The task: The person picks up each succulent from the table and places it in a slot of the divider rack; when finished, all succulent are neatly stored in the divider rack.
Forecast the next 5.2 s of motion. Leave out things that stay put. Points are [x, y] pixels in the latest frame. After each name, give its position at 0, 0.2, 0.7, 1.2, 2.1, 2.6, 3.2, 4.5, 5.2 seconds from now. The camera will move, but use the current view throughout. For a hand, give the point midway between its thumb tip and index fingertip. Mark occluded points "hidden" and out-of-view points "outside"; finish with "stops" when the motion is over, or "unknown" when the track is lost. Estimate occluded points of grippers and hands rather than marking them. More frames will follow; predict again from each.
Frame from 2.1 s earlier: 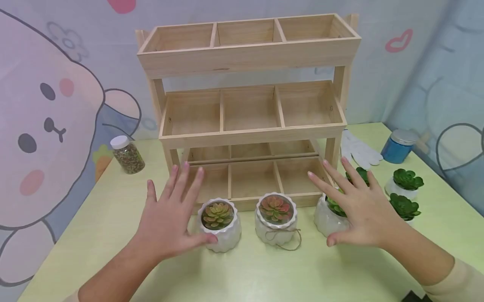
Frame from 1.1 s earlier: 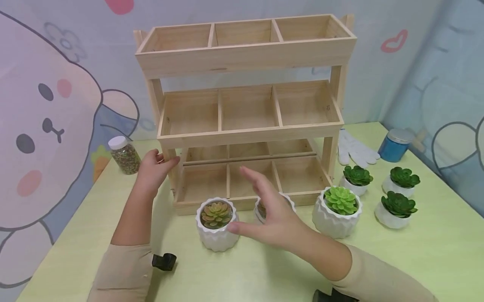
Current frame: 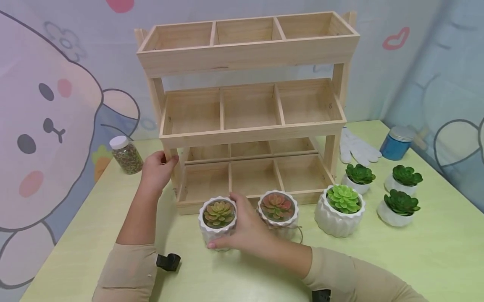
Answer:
olive-green succulent in white scalloped pot: [219, 222] [219, 223] [219, 223] [215, 216] [196, 176] [201, 174] [199, 179] [200, 179] [203, 181]
right hand: [219, 213] [220, 213] [217, 213] [213, 208] [195, 167] [200, 166] [199, 170] [203, 167] [214, 188]

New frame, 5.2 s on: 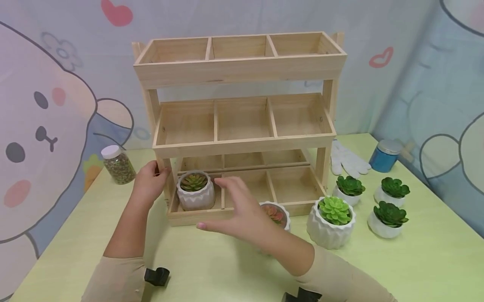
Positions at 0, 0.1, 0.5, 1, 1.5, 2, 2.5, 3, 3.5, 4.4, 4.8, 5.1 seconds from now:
reddish succulent in white pot with twine: [274, 220] [274, 220] [274, 220] [270, 226] [270, 226] [269, 227] [267, 224] [251, 194] [243, 179] [243, 184] stops
right hand: [207, 197] [214, 201] [242, 206] [264, 213] [265, 217] [263, 217] [261, 212] [246, 185] [239, 171] [241, 175] stops

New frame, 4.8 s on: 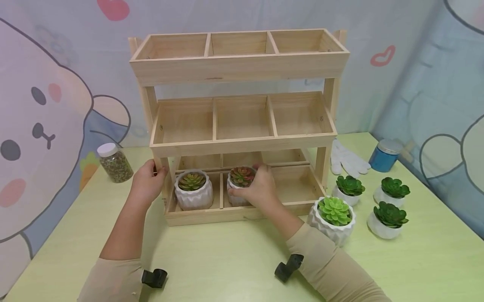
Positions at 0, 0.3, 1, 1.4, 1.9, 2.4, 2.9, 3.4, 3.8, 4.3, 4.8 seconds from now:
lime-green succulent in white scalloped pot: [332, 220] [332, 220] [332, 220] [332, 220] [332, 220] [330, 222] [330, 222] [330, 222] [329, 214] [304, 182] [296, 175]
right hand: [240, 176] [240, 177] [243, 182] [272, 196] [317, 199] [327, 210] [324, 209] [324, 208] [321, 201] [300, 172] [292, 168]

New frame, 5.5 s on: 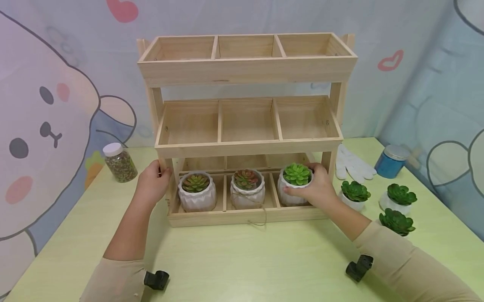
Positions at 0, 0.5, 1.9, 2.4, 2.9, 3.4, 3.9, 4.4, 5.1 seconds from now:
dark green succulent in small white pot: [396, 223] [396, 223] [396, 223] [396, 223] [396, 223] [400, 229] [401, 229] [398, 226] [344, 225]
right hand: [291, 176] [289, 177] [341, 173] [392, 192] [386, 213] [382, 219] [380, 221] [379, 217] [327, 219]

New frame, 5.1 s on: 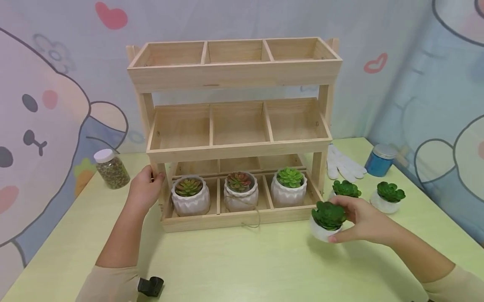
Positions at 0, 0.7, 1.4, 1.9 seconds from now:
dark green succulent in small white pot: [327, 221] [250, 219] [192, 182] [170, 133]
right hand: [319, 218] [249, 218] [196, 185] [176, 140]

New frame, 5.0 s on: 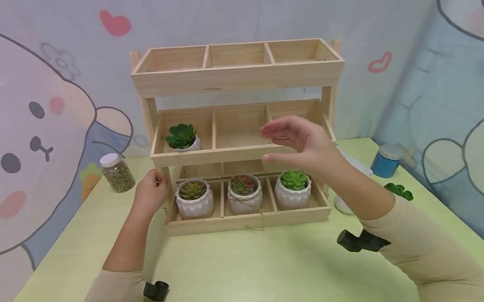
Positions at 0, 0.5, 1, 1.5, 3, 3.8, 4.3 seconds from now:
dark green succulent in small white pot: [342, 206] [342, 206] [342, 206] [348, 196] [347, 188] [273, 195] [243, 154]
right hand: [262, 145] [334, 164] [347, 180] [343, 190] [338, 189] [271, 194] [243, 157]

